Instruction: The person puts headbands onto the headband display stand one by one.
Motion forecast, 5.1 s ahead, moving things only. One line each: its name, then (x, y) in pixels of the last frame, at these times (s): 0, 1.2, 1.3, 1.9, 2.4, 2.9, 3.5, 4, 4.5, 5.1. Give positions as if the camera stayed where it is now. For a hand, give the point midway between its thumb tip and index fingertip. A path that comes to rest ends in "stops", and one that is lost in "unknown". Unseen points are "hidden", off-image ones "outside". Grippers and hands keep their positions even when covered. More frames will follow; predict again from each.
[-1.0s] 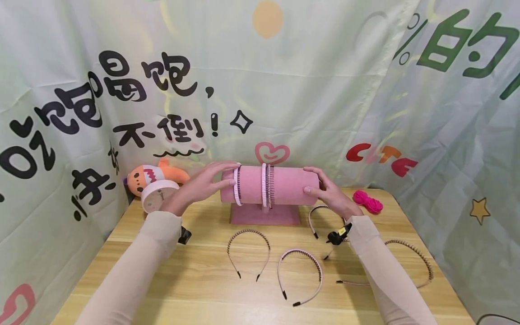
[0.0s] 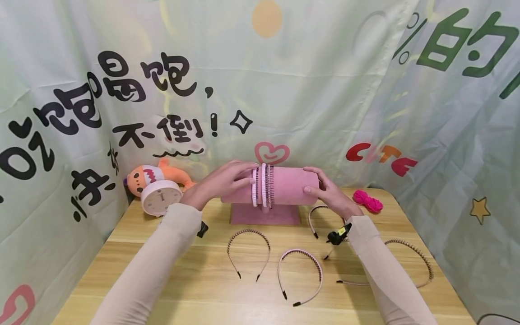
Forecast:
dusty pink toothed headband: (249, 252) (249, 252) (249, 252) (249, 252) (249, 252) (246, 252) (240, 254) (234, 258) (226, 259) (218, 257)
left hand: (261, 174) (223, 179) (220, 186) (228, 223) (241, 240) (243, 240) (236, 239) (230, 240) (223, 242) (213, 242)

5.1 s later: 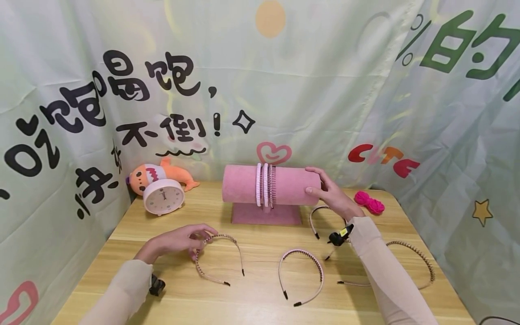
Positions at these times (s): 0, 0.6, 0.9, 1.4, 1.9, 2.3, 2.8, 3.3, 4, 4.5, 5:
dusty pink toothed headband: (219, 256) (212, 250) (207, 242) (196, 220) (199, 197) (210, 185) (221, 184) (226, 183) (229, 184) (236, 184) (248, 184)
left hand: (214, 241) (204, 231) (199, 224) (192, 205) (198, 185) (211, 172) (224, 171) (230, 168) (231, 173) (240, 173) (251, 172)

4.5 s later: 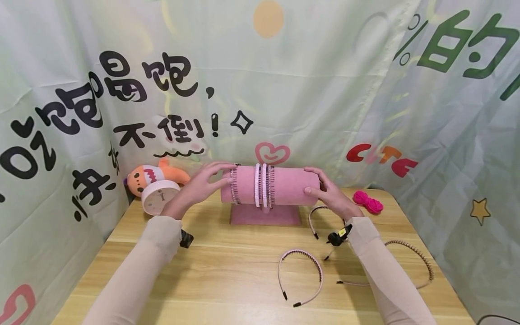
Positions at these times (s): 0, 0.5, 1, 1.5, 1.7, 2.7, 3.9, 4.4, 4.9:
pink velvet headband display stand: (269, 191) (269, 191) (269, 191) (269, 191) (269, 192) (255, 202) (245, 214) stops
dusty pink toothed headband: (234, 185) (246, 185) (250, 185) (221, 208) stops
left hand: (238, 173) (249, 173) (254, 172) (245, 166) (239, 169) (219, 182) (207, 193) stops
right hand: (310, 179) (310, 179) (310, 179) (310, 179) (310, 179) (297, 190) (310, 216) (314, 259) (310, 266)

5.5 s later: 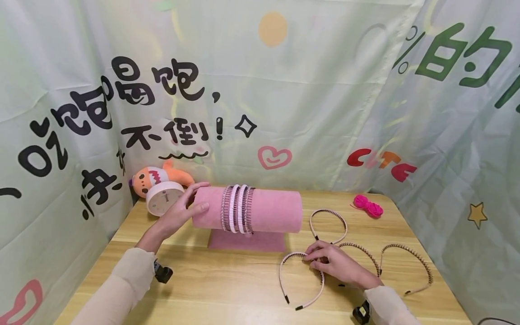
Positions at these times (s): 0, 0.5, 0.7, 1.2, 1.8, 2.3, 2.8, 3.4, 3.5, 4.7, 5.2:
pale pink toothed headband: (301, 279) (307, 277) (309, 277) (313, 274) (318, 252) (315, 225) (309, 214) (304, 212) (304, 212) (295, 212) (277, 211)
right hand: (311, 264) (316, 258) (320, 257) (329, 257) (336, 242) (331, 219) (318, 207) (309, 200) (308, 201) (301, 208) (282, 208)

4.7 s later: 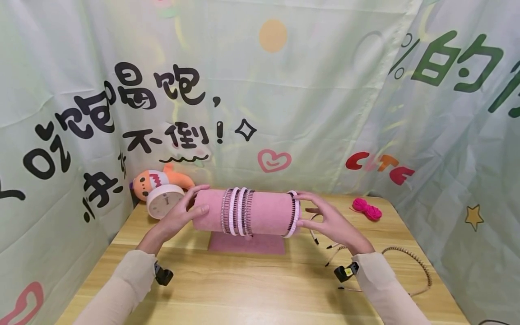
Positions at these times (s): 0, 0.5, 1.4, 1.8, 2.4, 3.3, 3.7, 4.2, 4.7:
pale pink toothed headband: (294, 214) (276, 213) (266, 212) stops
right hand: (300, 210) (281, 210) (273, 206) (300, 203) (354, 221) (371, 261) (369, 264) (368, 258) (365, 251)

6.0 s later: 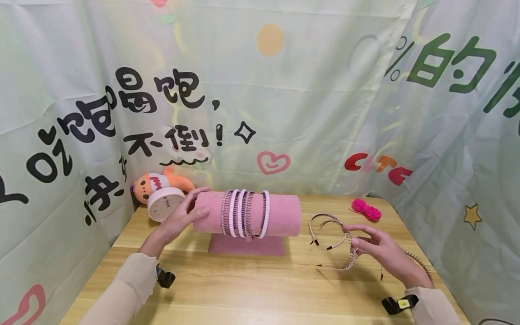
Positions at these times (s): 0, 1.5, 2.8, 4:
dusty pink toothed headband: (336, 245) (301, 215) (286, 215) (270, 214)
right hand: (354, 235) (310, 205) (293, 210) (280, 206)

